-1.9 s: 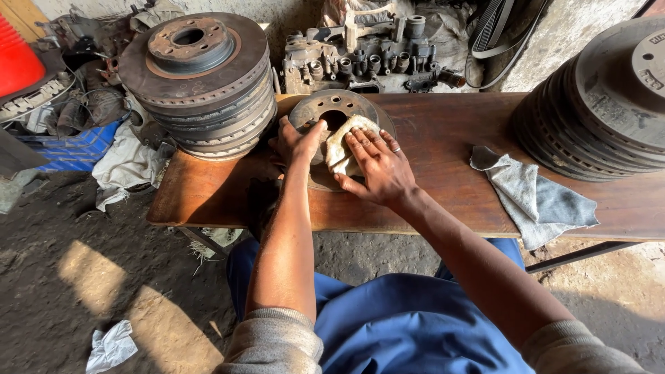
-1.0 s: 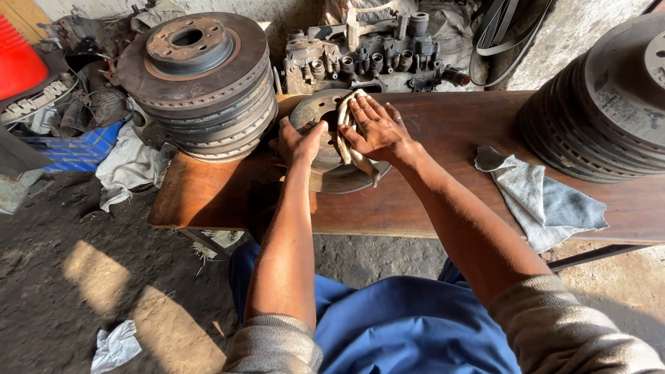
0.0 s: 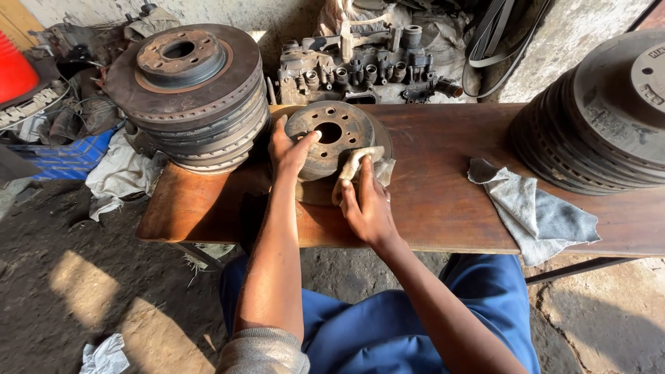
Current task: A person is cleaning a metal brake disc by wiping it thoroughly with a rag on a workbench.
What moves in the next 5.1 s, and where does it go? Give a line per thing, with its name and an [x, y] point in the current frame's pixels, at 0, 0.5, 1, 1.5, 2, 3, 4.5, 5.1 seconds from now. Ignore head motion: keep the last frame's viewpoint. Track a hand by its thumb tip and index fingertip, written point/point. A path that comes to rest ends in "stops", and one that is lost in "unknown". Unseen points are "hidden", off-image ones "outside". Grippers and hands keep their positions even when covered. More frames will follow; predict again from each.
stained beige rag: [363, 170] [371, 150] [389, 124] [387, 137] [389, 161] [381, 141] [376, 167] [361, 156]
small metal brake disc with raised hub: [332, 148] [329, 145] [347, 149] stops
left hand: [317, 135]/[288, 119] [309, 127]/[284, 125] [322, 134]/[299, 134] [305, 118]/[303, 126] [306, 118]/[305, 125] [305, 118]/[304, 125] [300, 114]/[307, 123] [294, 114]/[306, 120]
right hand: [345, 184]/[366, 154] [357, 162]/[362, 139] [391, 134]/[388, 119] [375, 162]/[369, 142] [361, 189]/[358, 168] [345, 157]/[349, 135] [332, 200]/[334, 168] [312, 182]/[316, 149]

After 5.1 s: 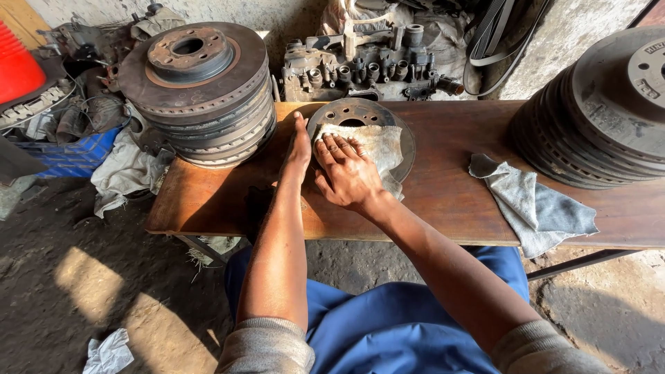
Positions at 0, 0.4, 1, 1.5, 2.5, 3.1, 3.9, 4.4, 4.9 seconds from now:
stained beige rag: [366, 152] [360, 143] [361, 145] [376, 152] [364, 145] [360, 142] [366, 158] [390, 151] [384, 137]
left hand: [300, 110]/[311, 117] [296, 111]/[309, 118] [311, 107]/[316, 117] [294, 110]/[310, 117] [287, 109]/[305, 118] [314, 114]/[310, 120] [310, 111]/[310, 126] stops
right hand: [317, 176]/[322, 144] [318, 174]/[316, 125] [323, 186]/[322, 132] [346, 193]/[356, 149] [312, 180]/[322, 131] [314, 179]/[327, 127] [343, 213]/[344, 158] [365, 190]/[374, 145] [370, 142]/[384, 113]

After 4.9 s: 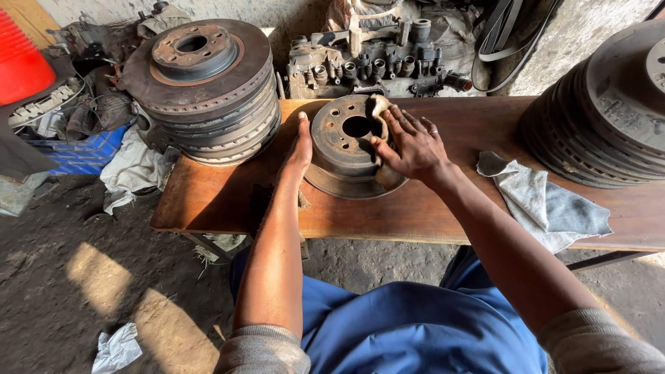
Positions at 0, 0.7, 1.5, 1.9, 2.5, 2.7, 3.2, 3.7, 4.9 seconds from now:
stained beige rag: [387, 135] [390, 138] [368, 144] [365, 145] [385, 152] [385, 154] [398, 142] [396, 155] [371, 181]
left hand: [311, 113]/[317, 123] [315, 108]/[313, 121] [307, 112]/[308, 122] [309, 114]/[309, 123] [319, 118]/[311, 123] [320, 120]/[310, 125] [321, 120]/[313, 125] [326, 118]/[313, 124] [329, 117]/[313, 120]
right hand: [372, 141]/[387, 111] [366, 146]/[372, 121] [320, 167]/[324, 134] [323, 167]/[323, 135] [368, 162]/[390, 137] [374, 145]/[401, 124] [381, 113]/[390, 103] [385, 118]/[401, 128] [342, 186]/[362, 179]

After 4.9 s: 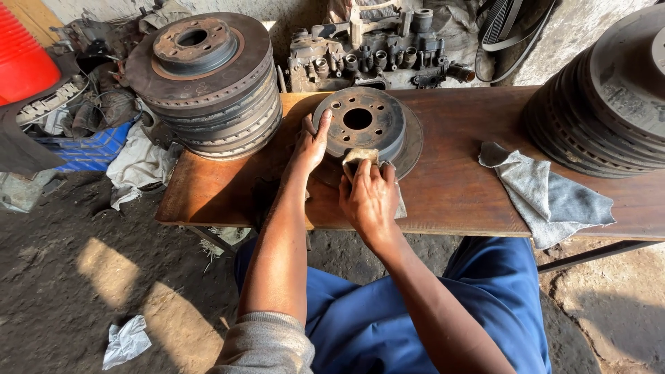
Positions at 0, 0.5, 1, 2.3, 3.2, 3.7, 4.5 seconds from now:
stained beige rag: [370, 175] [381, 168] [405, 159] [355, 193] [355, 188] [377, 185] [422, 169]
right hand: [342, 180]/[361, 173] [384, 179]/[387, 168] [404, 156]/[405, 153] [300, 209]/[308, 174] [341, 193]/[336, 176] [374, 190]/[374, 186] [416, 167]/[401, 164]

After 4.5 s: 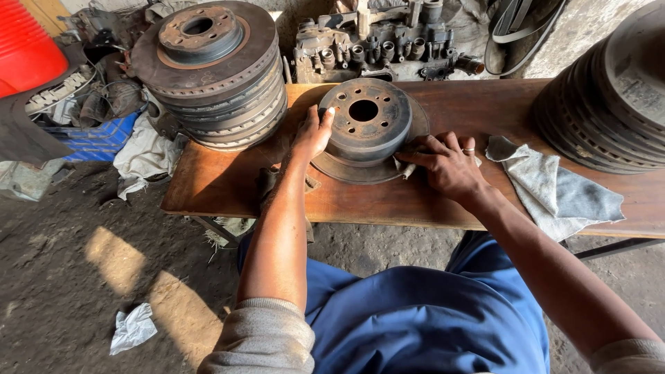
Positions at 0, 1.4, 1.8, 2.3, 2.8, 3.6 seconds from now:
stained beige rag: [426, 161] [451, 148] [437, 158] [394, 179] [365, 181] [367, 178]
left hand: [331, 108]/[318, 108] [329, 110]/[318, 109] [329, 110]/[317, 110] [328, 109]/[316, 108] [328, 107]/[317, 107] [355, 117]/[316, 108]
right hand: [421, 159]/[405, 156] [413, 150]/[414, 139] [398, 169]/[395, 155] [355, 184]/[345, 175] [318, 180]/[313, 170] [325, 184]/[319, 168]

